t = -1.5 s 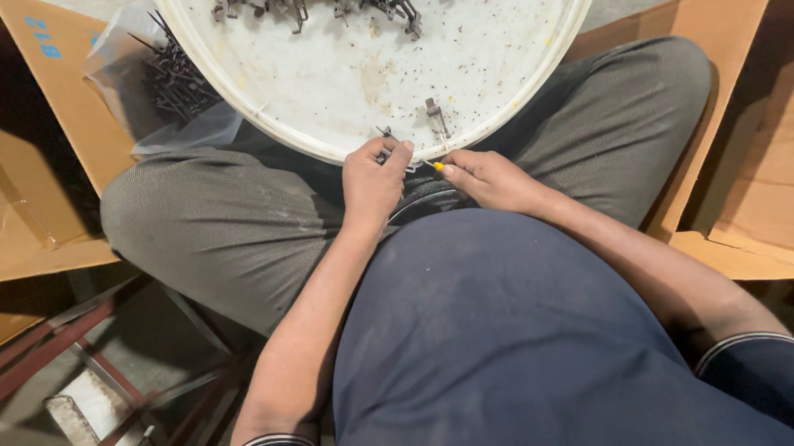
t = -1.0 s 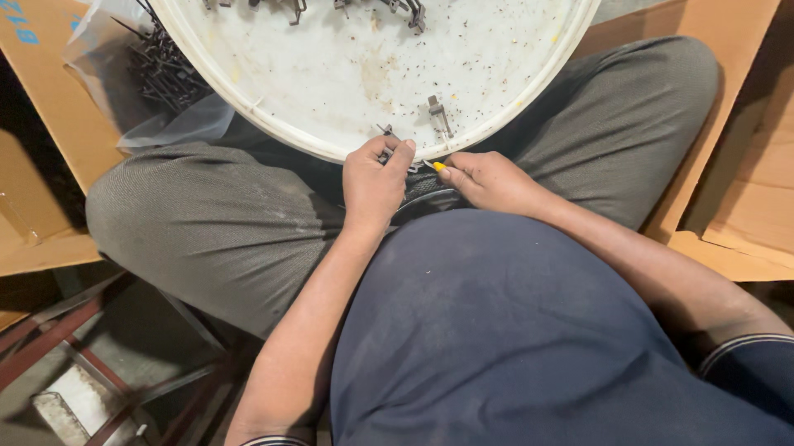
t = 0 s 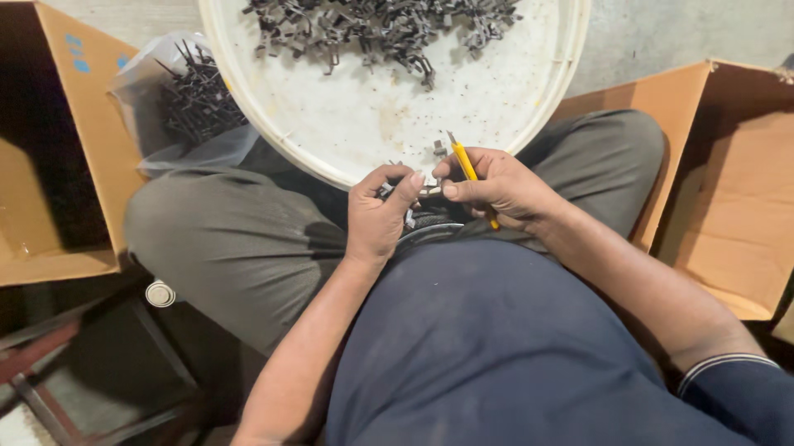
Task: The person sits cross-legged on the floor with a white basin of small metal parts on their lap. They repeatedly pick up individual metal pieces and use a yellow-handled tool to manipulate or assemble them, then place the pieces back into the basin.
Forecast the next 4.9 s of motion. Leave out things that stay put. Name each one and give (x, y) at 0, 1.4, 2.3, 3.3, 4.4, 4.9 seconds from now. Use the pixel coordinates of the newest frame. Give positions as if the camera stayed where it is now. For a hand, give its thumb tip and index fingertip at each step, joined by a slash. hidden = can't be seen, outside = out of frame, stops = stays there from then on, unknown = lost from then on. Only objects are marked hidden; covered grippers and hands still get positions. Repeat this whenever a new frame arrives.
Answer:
yellow utility knife: (471, 176) (470, 187) (497, 188) (501, 179) stops
left hand: (419, 178)/(419, 180) (428, 190)/(426, 191) (433, 194)/(432, 194) stops
right hand: (450, 190)/(443, 174) (448, 212)/(453, 184) (438, 208)/(469, 198) (442, 199)/(474, 188) stops

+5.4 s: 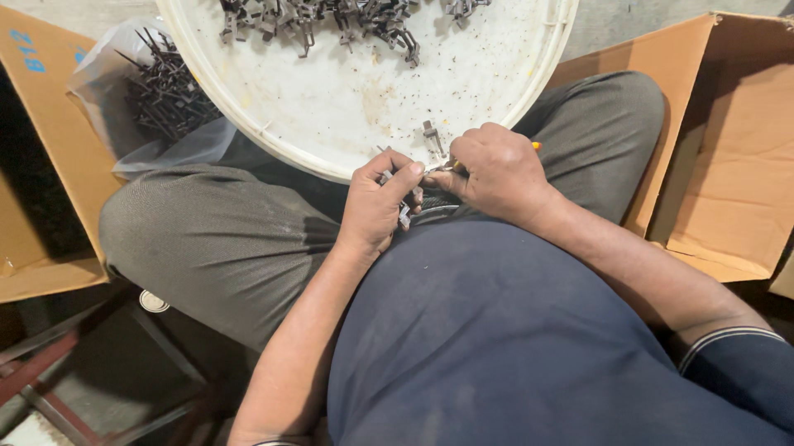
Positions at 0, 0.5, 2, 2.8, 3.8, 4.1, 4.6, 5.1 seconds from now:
yellow utility knife: (491, 156) (492, 157) (458, 162) (441, 175) (458, 168) (461, 171) (466, 162) (451, 176)
left hand: (418, 164)/(418, 177) (416, 161)/(416, 174) (412, 160)/(416, 163) (412, 156)/(413, 164) (423, 167)/(423, 173) (419, 165)/(421, 166) (406, 155)/(411, 158) (418, 170)/(423, 172)
right hand: (432, 179)/(467, 167) (433, 178)/(464, 169) (425, 168)/(425, 167) (420, 213)/(453, 179) (438, 191)/(439, 188) (443, 168)/(439, 171) (434, 197)/(437, 165) (432, 227)/(457, 180)

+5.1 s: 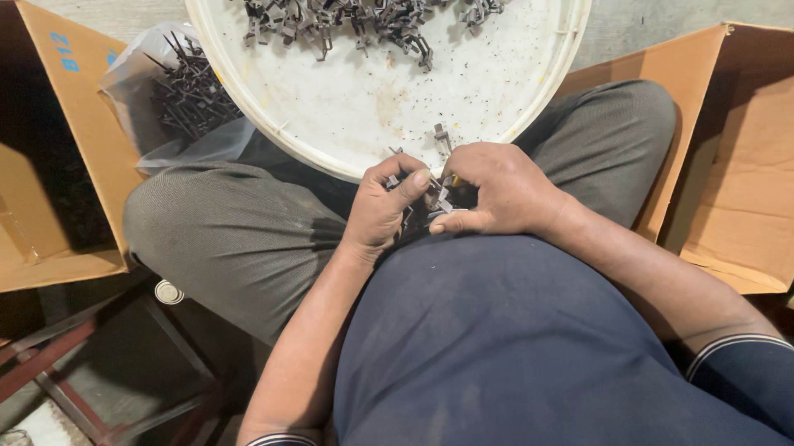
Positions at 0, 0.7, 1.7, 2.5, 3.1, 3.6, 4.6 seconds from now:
yellow utility knife: (455, 181) (462, 197) (494, 163) (490, 164) (470, 166) (438, 150) (480, 163)
bunch of small dark metal parts: (417, 192) (418, 192) (412, 194) (411, 195) (413, 192) (388, 175) (408, 194)
small gray metal clip: (442, 138) (442, 138) (442, 138) (442, 138) (442, 138) (439, 145) (433, 158)
left hand: (423, 175)/(428, 178) (424, 176)/(427, 179) (427, 171)/(430, 180) (428, 171)/(431, 180) (423, 169)/(424, 178) (352, 140)/(385, 135) (420, 165)/(415, 171)
right hand: (436, 231)/(461, 185) (435, 224)/(474, 196) (431, 192)/(474, 177) (428, 193)/(470, 177) (441, 193)/(447, 158) (437, 159)/(420, 126) (451, 165)/(445, 155)

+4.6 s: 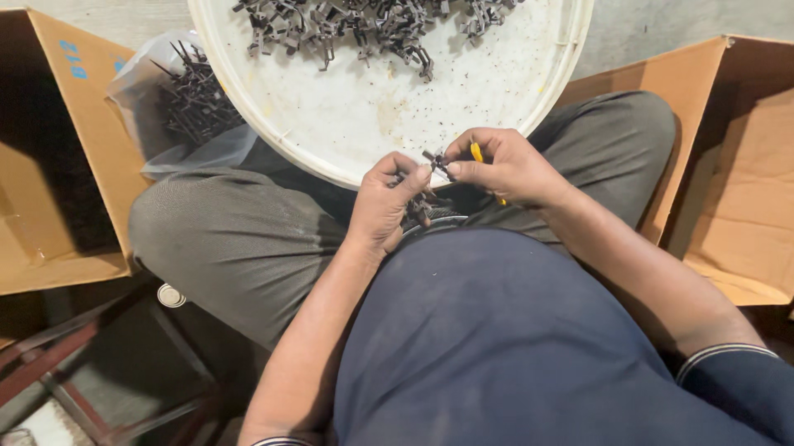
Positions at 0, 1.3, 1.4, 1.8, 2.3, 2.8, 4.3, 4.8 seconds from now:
yellow utility knife: (484, 167) (474, 168) (472, 179) (500, 184) (502, 183) (481, 165) (476, 176) (505, 172)
left hand: (424, 169)/(420, 175) (423, 173)/(426, 169) (430, 180)/(433, 176) (441, 195)/(442, 192) (441, 192)/(442, 188) (433, 179)/(435, 183) stops
right hand: (455, 169)/(450, 160) (447, 201)/(461, 171) (446, 207)/(470, 181) (448, 210)/(477, 194) (445, 206)/(475, 194) (445, 186)/(479, 173) (447, 190)/(481, 182) (447, 189)/(484, 184)

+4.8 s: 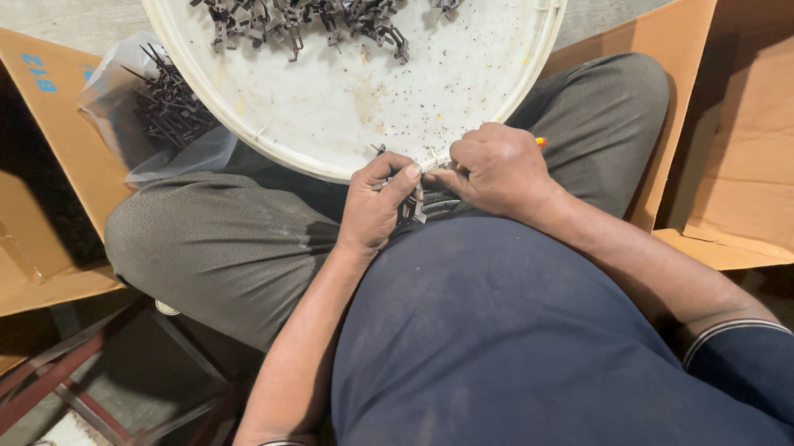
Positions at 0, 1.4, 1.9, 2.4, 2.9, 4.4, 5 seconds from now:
yellow utility knife: (491, 155) (470, 156) (458, 140) (454, 159) (448, 160) (464, 161) (445, 166)
left hand: (413, 170)/(419, 176) (415, 165)/(422, 176) (414, 166)/(418, 170) (420, 168)/(421, 173) (431, 178)/(427, 180) (408, 161)/(414, 162) (408, 162)/(409, 166)
right hand: (431, 179)/(470, 170) (447, 141)/(447, 155) (453, 146)/(439, 136) (450, 169)/(436, 148) (451, 165)/(444, 155) (441, 149)/(430, 135) (427, 213)/(441, 168)

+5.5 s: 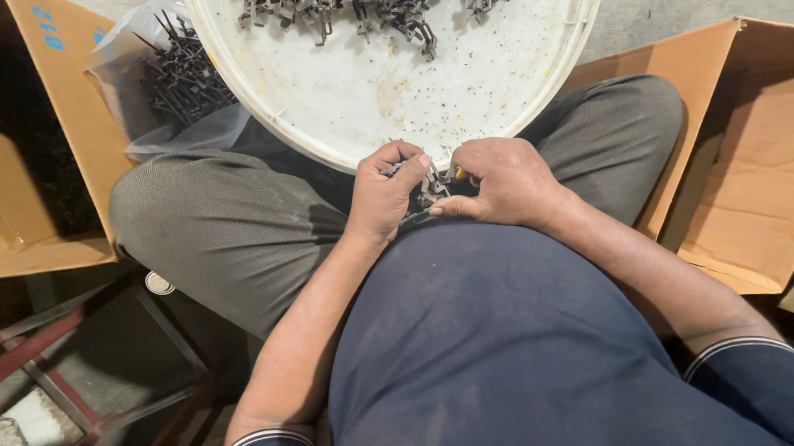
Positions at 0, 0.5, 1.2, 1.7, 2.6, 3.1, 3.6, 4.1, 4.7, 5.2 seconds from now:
yellow utility knife: (459, 172) (459, 177) (458, 180) (460, 185) (463, 173) (463, 170) (467, 182) (480, 178) (477, 156) (511, 158)
left hand: (426, 159)/(427, 163) (428, 161)/(431, 167) (430, 162)/(431, 168) (424, 157)/(426, 161) (423, 155)/(426, 158) (425, 163)/(430, 161) (424, 161)/(428, 163) (424, 160)/(426, 160) (431, 169)/(440, 167) (435, 170)/(442, 173)
right hand: (438, 213)/(471, 180) (436, 218)/(470, 182) (435, 218)/(469, 184) (435, 212)/(468, 183) (438, 206)/(473, 178) (443, 218)/(470, 178) (440, 207)/(475, 183) (454, 193)/(455, 161) (439, 182)/(482, 164) (440, 186)/(484, 171)

